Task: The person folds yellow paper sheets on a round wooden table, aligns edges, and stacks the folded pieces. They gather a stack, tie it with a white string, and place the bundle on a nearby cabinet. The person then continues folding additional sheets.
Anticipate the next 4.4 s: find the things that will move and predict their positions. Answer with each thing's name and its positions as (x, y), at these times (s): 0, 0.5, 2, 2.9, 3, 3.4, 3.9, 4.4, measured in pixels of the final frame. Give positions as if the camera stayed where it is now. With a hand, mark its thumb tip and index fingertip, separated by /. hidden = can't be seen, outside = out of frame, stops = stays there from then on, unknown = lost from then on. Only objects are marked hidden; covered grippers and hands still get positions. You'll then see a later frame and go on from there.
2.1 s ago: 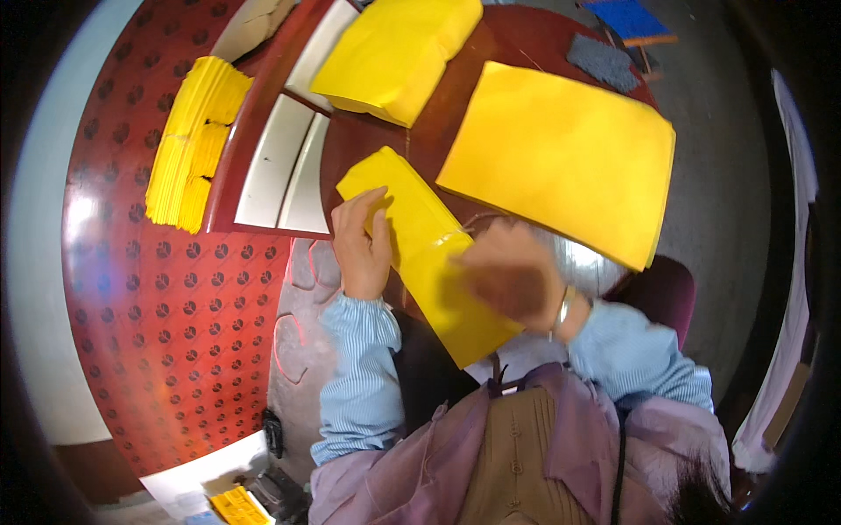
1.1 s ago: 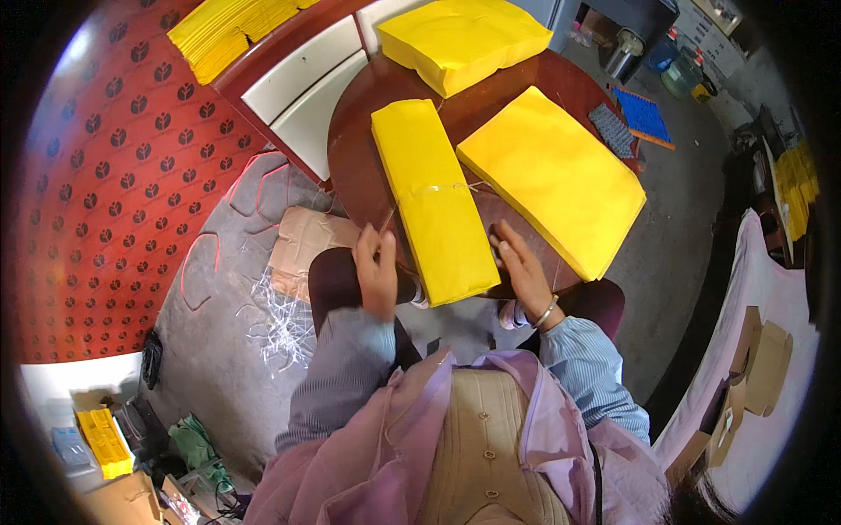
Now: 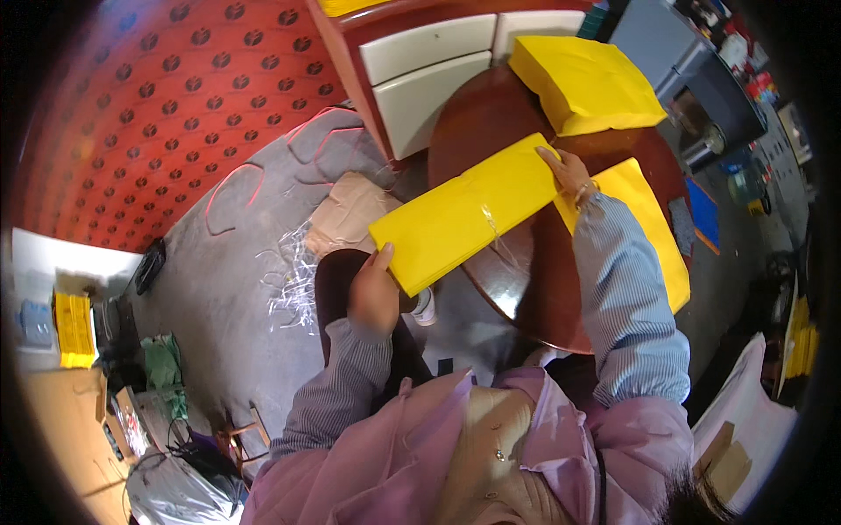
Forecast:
tied bundle of folded yellow paper: (470, 213) (456, 176) outside outside outside outside outside outside
left hand: (391, 259)/(387, 242) (370, 183)/(380, 176) outside outside outside outside outside outside
right hand: (536, 150)/(545, 159) (538, 147)/(539, 163) outside outside outside outside outside outside

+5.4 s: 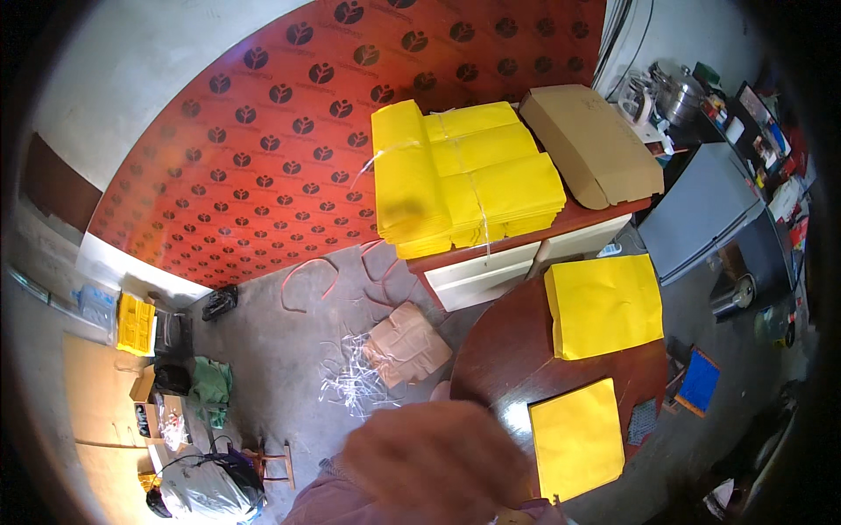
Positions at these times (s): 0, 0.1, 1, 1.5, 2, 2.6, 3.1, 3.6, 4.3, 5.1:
left hand: outside/(438, 522) outside (434, 252)/(448, 212) (435, 250)/(453, 220) (422, 250)/(440, 215) (429, 460)/(430, 456) (424, 437)/(428, 433) (428, 442)/(434, 438) (429, 444)/(432, 442) outside
right hand: (495, 470)/(492, 464) (501, 465)/(500, 458) (393, 146)/(395, 127) (388, 134)/(395, 120) (470, 173)/(459, 178) (554, 442)/(544, 447) (563, 453)/(558, 453) (526, 498)/(527, 494) (501, 493)/(507, 488) (513, 521)/(519, 515)

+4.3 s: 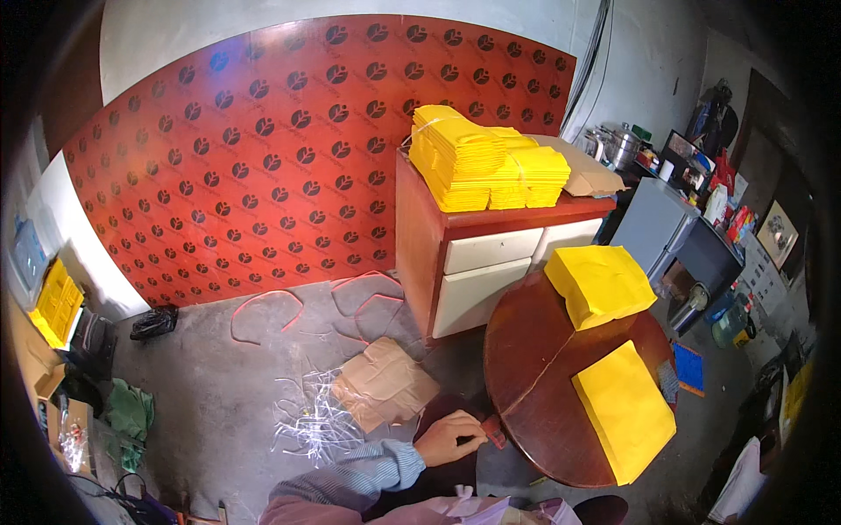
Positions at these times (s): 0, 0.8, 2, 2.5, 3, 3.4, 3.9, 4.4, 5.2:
left hand: (479, 442)/(482, 438) outside/(614, 524) (570, 380)/(569, 367) (564, 376)/(558, 371) (560, 366)/(556, 365) (560, 364)/(556, 363) (558, 364)/(554, 364) (561, 358)/(550, 345) (542, 362)/(540, 350)
right hand: (573, 492)/(574, 486) (599, 519)/(603, 509) (622, 481)/(632, 478) (620, 483)/(635, 478) (621, 480)/(635, 475) (620, 480)/(632, 474) (629, 481)/(635, 476) (646, 474)/(645, 467) (664, 392)/(665, 392)

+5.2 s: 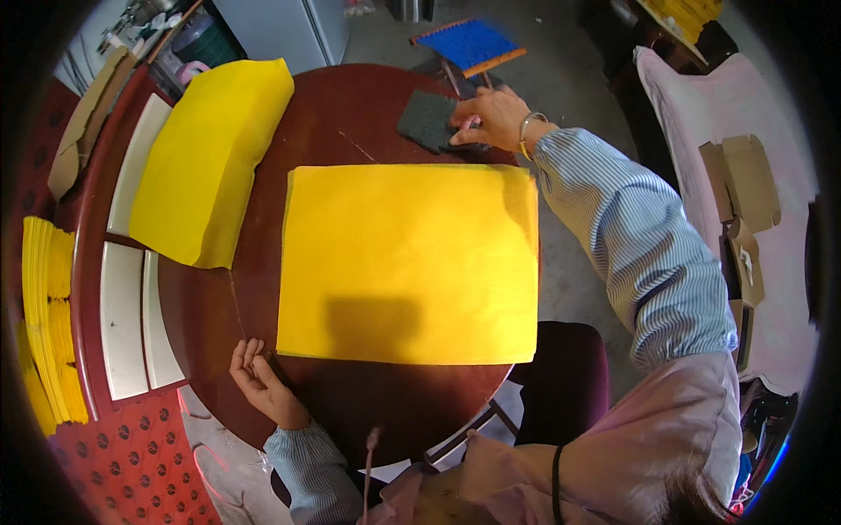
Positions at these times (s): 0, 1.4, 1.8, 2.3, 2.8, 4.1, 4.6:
left hand: (254, 357)/(240, 340) (397, 357)/(394, 339) (453, 362)/(451, 341) (461, 351)/(455, 331) (467, 362)/(472, 345) (467, 359)/(470, 339) (461, 345)/(458, 332)
right hand: (456, 135)/(460, 127) (507, 282)/(506, 248) (507, 291)/(507, 256) (508, 290)/(507, 252) (504, 290)/(506, 250) (498, 350)/(500, 341) (499, 353)/(499, 341)

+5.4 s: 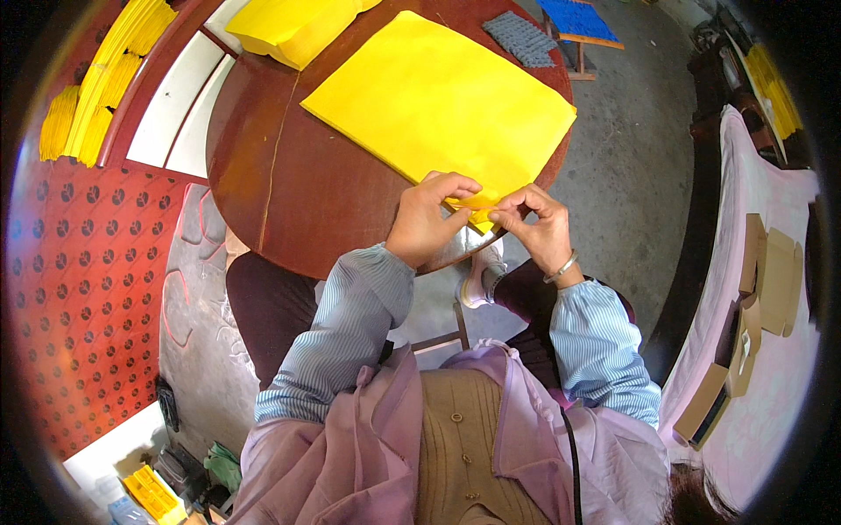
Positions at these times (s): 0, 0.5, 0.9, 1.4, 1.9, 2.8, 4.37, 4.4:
left hand: (469, 208)/(472, 188) (465, 198)/(462, 189) (470, 204)/(471, 194) (463, 203)/(470, 197) (458, 215)/(474, 200) (478, 218)/(476, 205) (469, 195)/(466, 187) (469, 193)/(466, 187)
right hand: (494, 215)/(503, 210) (497, 220)/(499, 211) (494, 219)/(502, 213) (496, 220)/(500, 212) (497, 219)/(502, 213) (499, 222)/(505, 216) (514, 220)/(514, 211) (509, 227)/(507, 215)

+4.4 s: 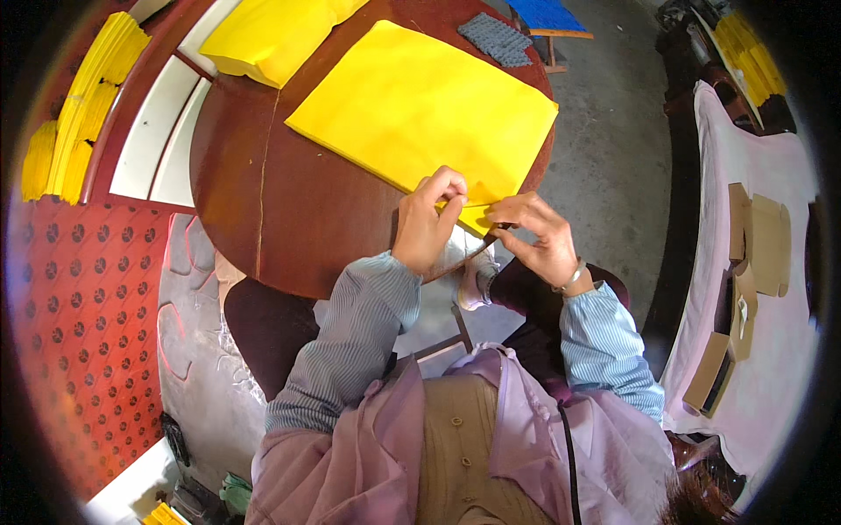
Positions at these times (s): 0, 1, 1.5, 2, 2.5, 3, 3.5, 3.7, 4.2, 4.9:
left hand: (461, 198)/(458, 191) (460, 213)/(469, 203) (461, 203)/(458, 187) (464, 208)/(460, 187) (462, 208)/(460, 189) (463, 208)/(461, 189) (462, 208)/(462, 190) (463, 212)/(465, 190) (464, 207)/(461, 188) (465, 217)/(468, 186)

